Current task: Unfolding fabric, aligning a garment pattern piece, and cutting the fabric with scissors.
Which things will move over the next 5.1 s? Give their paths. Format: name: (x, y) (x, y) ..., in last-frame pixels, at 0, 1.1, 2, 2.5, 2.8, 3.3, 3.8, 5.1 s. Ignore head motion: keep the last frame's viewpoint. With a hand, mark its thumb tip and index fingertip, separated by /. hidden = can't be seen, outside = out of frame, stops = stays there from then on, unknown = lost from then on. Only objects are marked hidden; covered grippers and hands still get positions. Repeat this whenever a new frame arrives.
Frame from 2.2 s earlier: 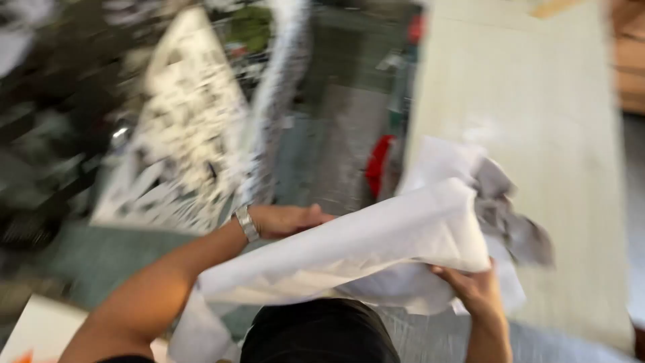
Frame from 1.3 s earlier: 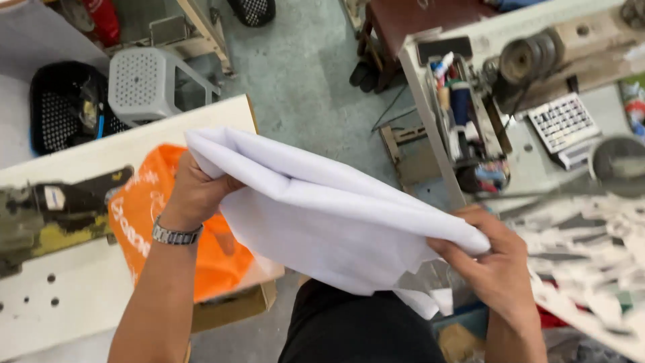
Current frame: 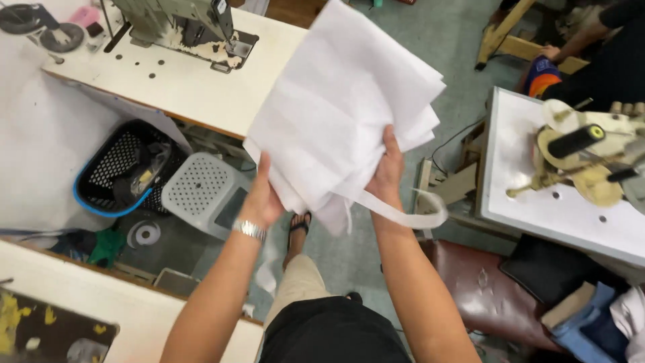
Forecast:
large folded white fabric: (341, 111) (275, 59) hidden hidden hidden hidden hidden hidden
left hand: (266, 137)/(282, 149) (332, 170)/(355, 160) outside outside outside outside outside outside
right hand: (391, 123)/(379, 118) (339, 281)/(334, 291) outside outside outside outside outside outside

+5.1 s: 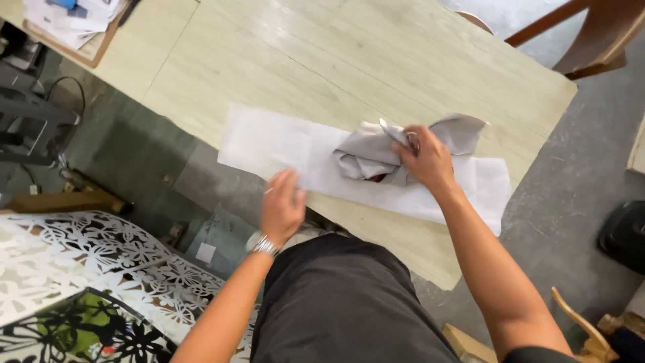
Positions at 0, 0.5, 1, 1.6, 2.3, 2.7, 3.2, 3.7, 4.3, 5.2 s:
long white fabric strip: (348, 184) (316, 164) (294, 141) (297, 140) (245, 147) stops
grey garment piece with red-black stripe: (398, 153) (398, 153) (398, 153) (398, 153) (398, 153) (414, 147) (409, 138) (413, 130) (389, 159) (343, 154)
metal tailor's scissors: (405, 140) (413, 82) (403, 79) stops
left hand: (303, 189)/(299, 174) (282, 138)/(282, 104) (280, 119)/(284, 86) (260, 102)/(259, 69) (294, 126)/(298, 97) (244, 83)/(235, 46) (361, 141)/(364, 109) (326, 117)/(329, 114) (376, 138)/(399, 115) (224, 112)/(249, 103)
right hand: (394, 148)/(406, 132) (393, 82)/(398, 68) (342, 161)/(370, 150) (420, 203)/(433, 215) (347, 159)/(376, 144) (380, 177)/(427, 172) (407, 172)/(430, 165) (463, 180)/(468, 177) (419, 154)/(423, 142) (364, 226)/(375, 207)

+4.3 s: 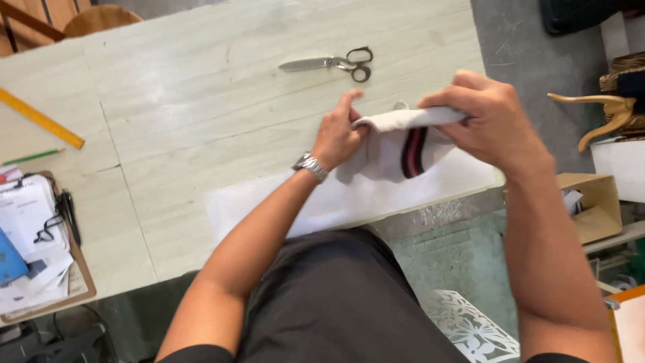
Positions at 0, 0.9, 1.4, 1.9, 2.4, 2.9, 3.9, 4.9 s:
grey garment piece with red-black stripe: (403, 139) (340, 162) (333, 159) (317, 167) (314, 167) (311, 168) (298, 152) (278, 146)
left hand: (363, 127)/(362, 94) (227, 219)/(239, 195) (230, 163)/(232, 160) (200, 202)/(190, 194) (195, 210)/(171, 202) (221, 240)/(190, 226) (188, 157)/(162, 151) (224, 192)/(197, 167)
right hand: (426, 116)/(421, 105) (407, 191)/(401, 170) (412, 176)/(421, 155) (402, 171)/(410, 151) (402, 170)/(412, 147) (390, 166)/(397, 144) (415, 100)/(421, 92) (388, 140)/(394, 120)

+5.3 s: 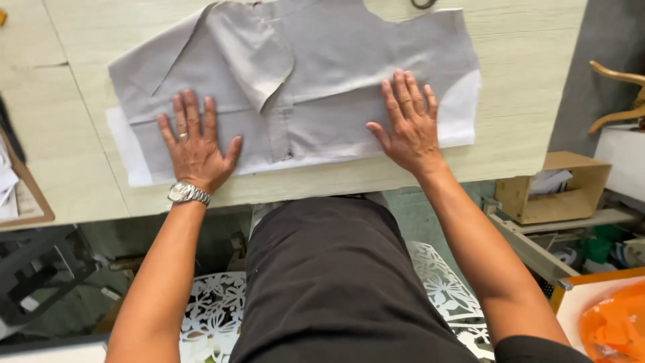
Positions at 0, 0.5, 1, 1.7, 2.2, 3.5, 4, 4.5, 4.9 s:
long white fabric strip: (307, 158) (307, 158) (307, 158) (307, 158) (307, 158) (468, 107) (336, 125) (334, 132) (331, 134)
grey garment piece with red-black stripe: (297, 89) (297, 89) (297, 89) (297, 89) (297, 89) (301, 81) (210, 54) (111, 55) (111, 49)
left hand: (241, 136)/(210, 96) (216, 141)/(180, 110) (173, 159)/(118, 156) (207, 135)/(178, 101) (201, 136)/(173, 101) (424, 69)/(435, 69) (177, 60)/(180, 26) (164, 48)/(124, 3) (179, 131)/(137, 112)
right hand: (365, 121)/(383, 82) (426, 101)/(451, 76) (427, 108)/(455, 82) (427, 113)/(456, 85) (435, 89)/(470, 69) (457, 96)/(490, 76) (469, 88)/(478, 97) (476, 97)/(488, 107) (486, 100)/(498, 106)

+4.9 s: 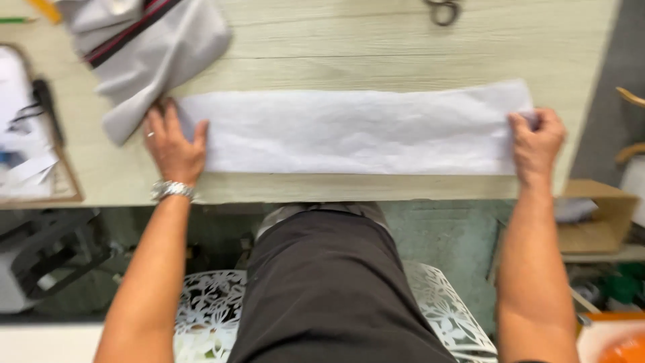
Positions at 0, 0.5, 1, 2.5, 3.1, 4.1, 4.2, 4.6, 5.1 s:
long white fabric strip: (353, 132) (361, 145) (361, 136) (500, 94) stops
grey garment piece with red-black stripe: (151, 45) (151, 45) (151, 45) (151, 45) (139, 6) (328, 116) (330, 117) (338, 118) (337, 113)
left hand: (205, 121)/(169, 99) (199, 118)/(172, 110) (185, 119)/(168, 116) (110, 20)/(68, 4) outside (202, 116)/(156, 105) (202, 115)/(154, 103) (186, 109)/(186, 101) (194, 115)/(186, 109)
right hand: (513, 113)/(525, 120) (520, 109)/(528, 114) (512, 107)/(518, 121) (455, 133)/(499, 90) (434, 131)/(476, 92) (462, 115)/(475, 120) (463, 123)/(476, 123) (475, 113)/(484, 112) (491, 100)/(507, 104)

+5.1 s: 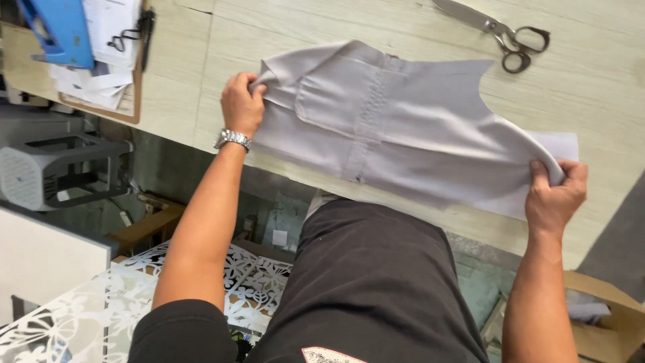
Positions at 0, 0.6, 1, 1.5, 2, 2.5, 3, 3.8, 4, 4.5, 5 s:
grey garment piece with red-black stripe: (388, 126) (400, 117) (397, 113) (392, 115) (392, 115) (392, 115) (392, 115) (401, 115) (396, 114) (389, 112) (389, 112)
left hand: (262, 87)/(257, 79) (266, 93)/(257, 82) (263, 89)/(256, 92) (314, 124)/(295, 89) (282, 111)/(265, 81) (315, 128)/(304, 91) (280, 111)/(265, 77) (268, 69)/(265, 68) (262, 63)/(261, 61) (324, 140)/(314, 103) (305, 130)/(290, 94)
right hand: (538, 159)/(553, 167) (538, 159)/(549, 160) (544, 155)/(558, 163) (481, 163)/(502, 142) (516, 164)/(543, 154) (508, 167)/(530, 151) (502, 169)/(532, 152) (512, 174)/(539, 153) (512, 174)/(539, 154) (429, 161)/(472, 134) (424, 151)/(474, 121)

